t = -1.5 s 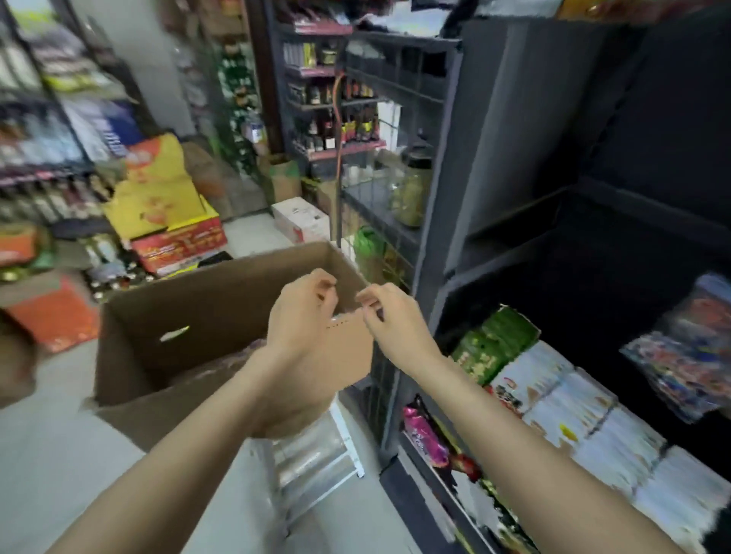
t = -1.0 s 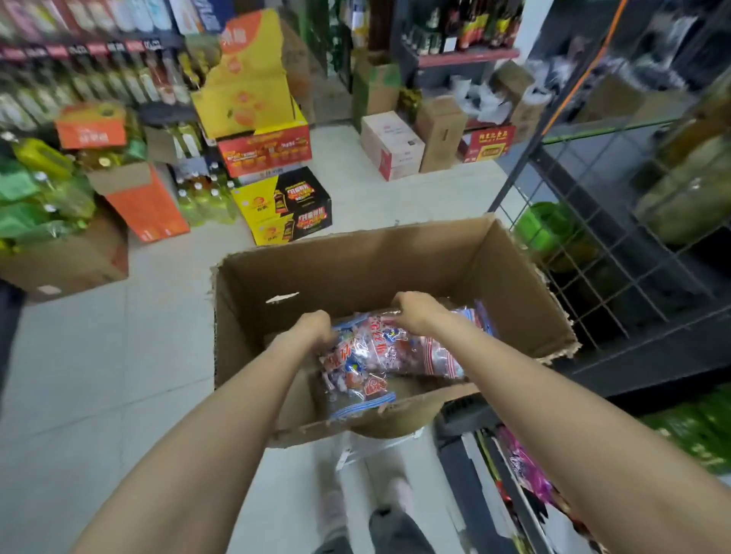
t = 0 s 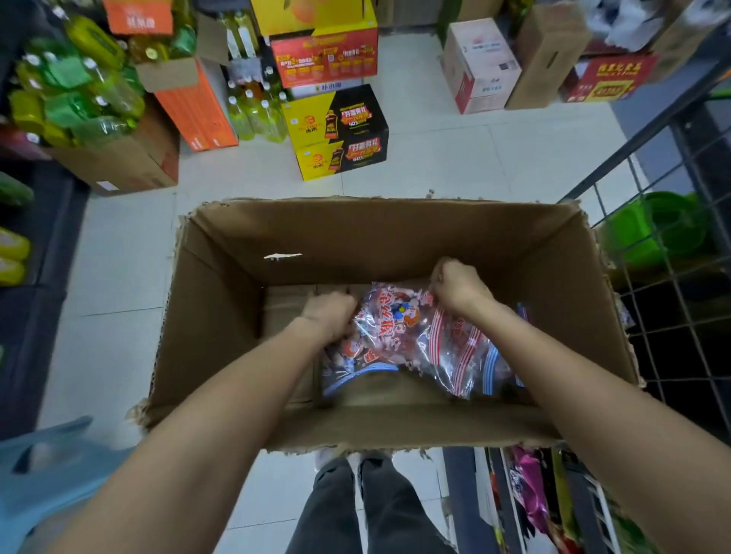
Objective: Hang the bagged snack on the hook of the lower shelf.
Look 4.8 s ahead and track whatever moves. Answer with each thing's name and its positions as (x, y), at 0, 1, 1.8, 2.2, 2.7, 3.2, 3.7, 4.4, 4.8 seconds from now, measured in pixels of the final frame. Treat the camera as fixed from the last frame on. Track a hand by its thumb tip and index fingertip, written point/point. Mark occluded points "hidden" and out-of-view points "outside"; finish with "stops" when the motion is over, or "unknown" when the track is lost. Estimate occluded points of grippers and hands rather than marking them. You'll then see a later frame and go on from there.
left hand: (354, 328)/(351, 302) (576, 440)/outside unknown

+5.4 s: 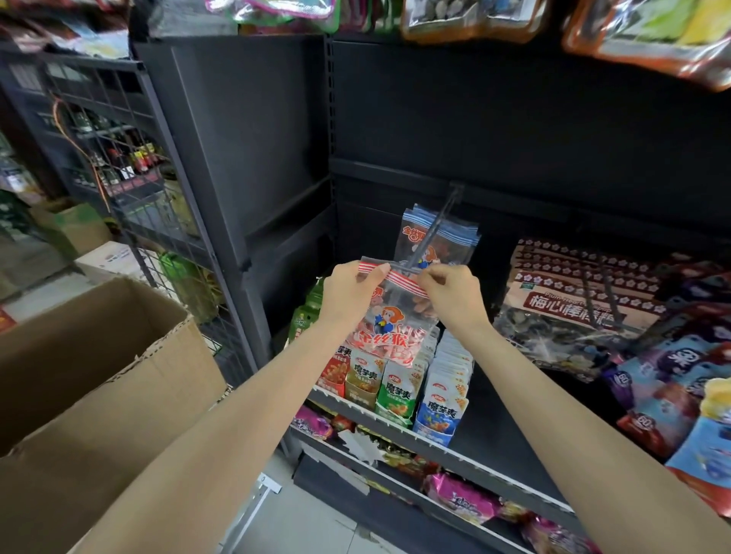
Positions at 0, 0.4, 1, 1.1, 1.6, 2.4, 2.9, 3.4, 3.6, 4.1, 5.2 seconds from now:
red-striped candy bag: (388, 314) (386, 319) (412, 282) (418, 271) (420, 270) hidden hidden hidden hidden hidden (431, 252)
blue-striped candy bag: hidden hidden hidden hidden hidden hidden (171, 375) (155, 377) (114, 367) (16, 344) (325, 278)
red-striped candy bag: hidden hidden hidden hidden hidden (117, 399) (117, 399) (128, 403) (93, 398) (21, 382) (283, 330)
left hand: (385, 261)/(384, 268) (378, 263)/(375, 275) (387, 254)/(395, 240) (398, 247)/(404, 229) (401, 257)/(406, 218) (29, 362)/(40, 353) (70, 405)/(70, 406) (122, 422)/(108, 391) (112, 384)/(99, 368) (6, 367)/(18, 367) (270, 269)/(279, 275)
right hand: (420, 272)/(417, 289) (419, 275)/(410, 292) (449, 266)/(432, 254) (451, 258)/(436, 244) (448, 276)/(444, 263) (90, 341)/(84, 342) (132, 370)/(138, 359) (139, 364)/(140, 364) (89, 365)/(85, 366) (45, 347)/(51, 350) (341, 272)/(335, 287)

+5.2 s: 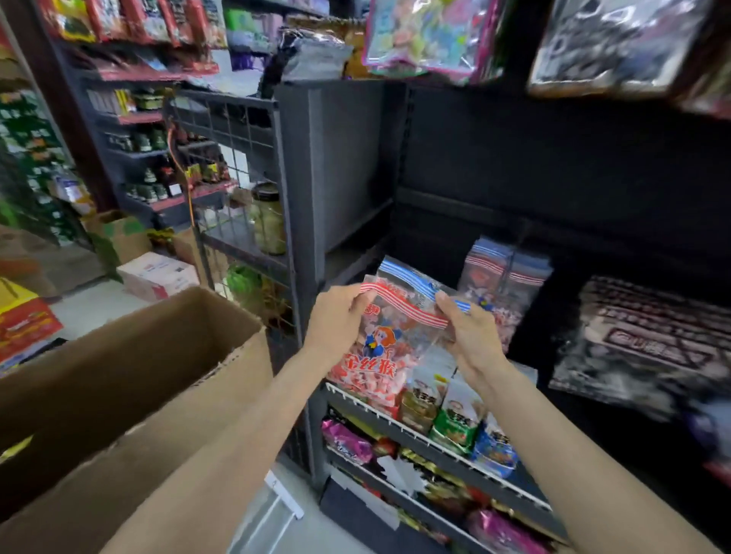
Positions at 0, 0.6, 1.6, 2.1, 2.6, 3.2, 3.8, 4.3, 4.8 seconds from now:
blue-striped candy bag: (420, 299) (493, 354) (488, 355) (497, 363) (487, 360) (496, 325) (496, 323) (490, 294) (509, 273)
red-striped candy bag: (383, 346) (430, 348) (432, 342) (434, 347) (431, 344) (456, 362) (457, 362) (451, 355) (471, 343)
left hand: (371, 288)/(373, 293) (398, 297)/(408, 314) (415, 287)/(413, 286) (423, 293)/(421, 287) (419, 293)/(416, 280) (464, 314)/(471, 312) (470, 309)/(469, 308) (457, 315)/(461, 305) (466, 297)/(472, 295)
right hand: (435, 295)/(431, 309) (513, 302)/(504, 298) (508, 313)/(497, 301) (502, 319)/(496, 308) (496, 308)/(490, 299) (501, 304)/(494, 299) (507, 299)/(495, 289) (525, 280)/(507, 261) (517, 292)/(507, 306)

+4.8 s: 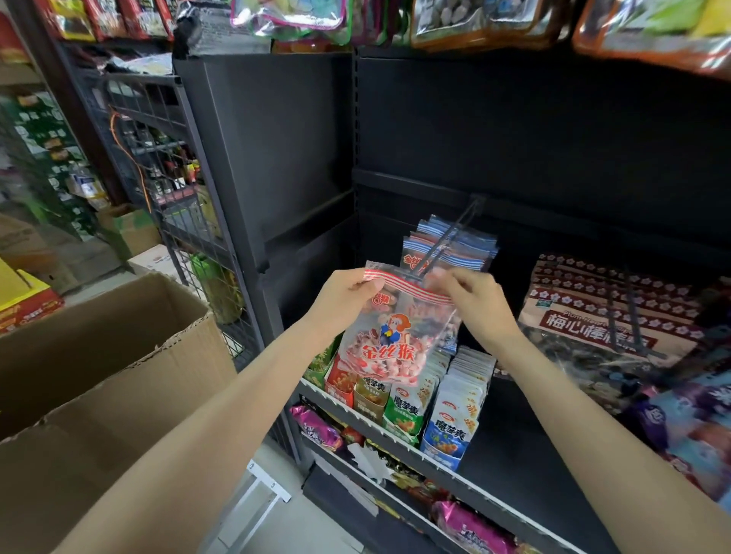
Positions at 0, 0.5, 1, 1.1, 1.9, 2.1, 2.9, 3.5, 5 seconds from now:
red-striped candy bag: (392, 327) (394, 337) (414, 320) (422, 305) (423, 295) stops
blue-striped candy bag: hidden hidden hidden hidden hidden hidden (179, 372) (185, 383) (48, 269)
left hand: (381, 278)/(392, 276) (387, 279)/(385, 294) (396, 271)/(402, 262) (400, 275)/(416, 260) (341, 282)/(342, 267) (242, 300)/(245, 290) (132, 374)/(131, 369) (162, 391)/(158, 376) (61, 273)/(46, 266)
right hand: (432, 272)/(424, 287) (419, 282)/(421, 304) (446, 275)/(438, 263) (454, 275)/(441, 262) (362, 311)/(351, 307) (272, 310)/(260, 306) (172, 358)/(178, 344) (191, 363)/(191, 363) (95, 246)/(97, 243)

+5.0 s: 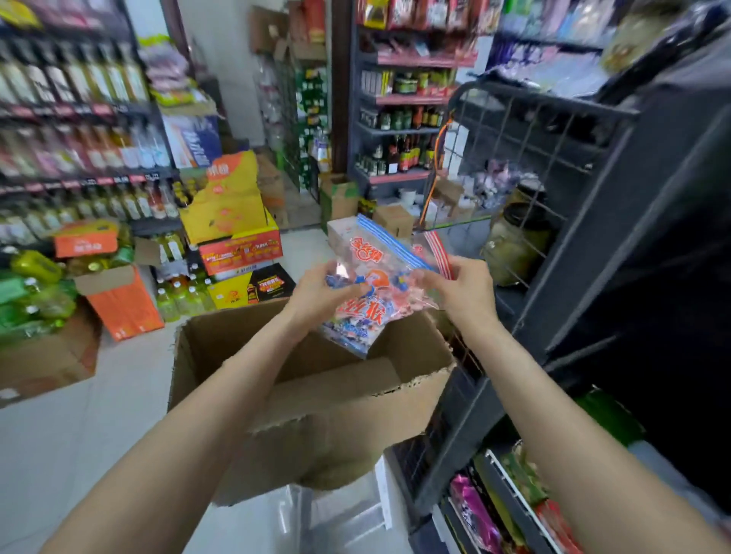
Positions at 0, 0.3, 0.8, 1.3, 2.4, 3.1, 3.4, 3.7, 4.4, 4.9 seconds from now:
blue-striped candy bag: (371, 286) (431, 327) (581, 536) outside outside outside outside outside outside outside
red-striped candy bag: (429, 260) (501, 284) (711, 475) outside outside outside outside stops
left hand: (369, 285)/(357, 271) (439, 294)/(403, 289) (618, 460)/(605, 482) outside outside outside outside outside outside outside
right hand: (412, 272)/(417, 272) (491, 306)/(503, 320) outside outside outside outside outside outside outside outside

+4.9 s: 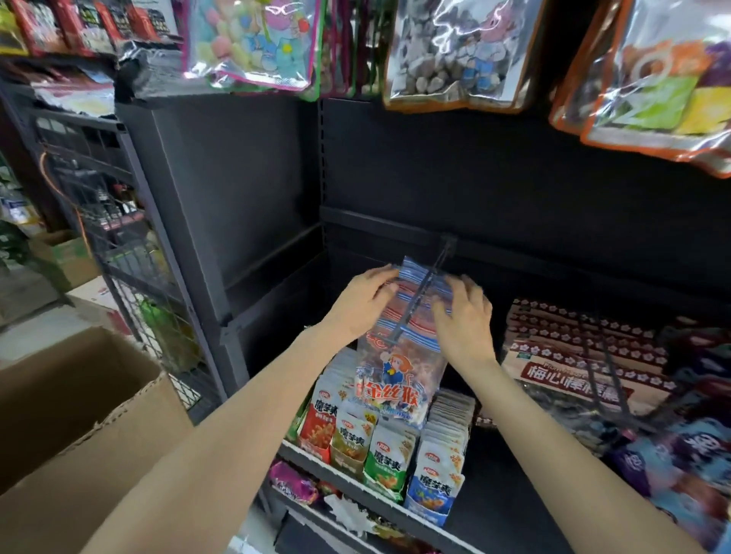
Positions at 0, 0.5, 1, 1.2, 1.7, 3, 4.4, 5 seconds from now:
left hand: (393, 285)/(397, 269) (422, 287)/(424, 264) (424, 262)/(426, 246) (422, 261)/(429, 249) (423, 249)/(428, 254) (415, 270)/(427, 271) (407, 286)/(422, 280) (409, 291)/(412, 290)
right hand: (434, 296)/(446, 275) (431, 290)/(430, 278) (445, 266)/(446, 262) (448, 273)/(452, 265) (448, 271)/(456, 255) (448, 279)/(446, 272) (439, 290)/(434, 286) (438, 295)/(431, 296)

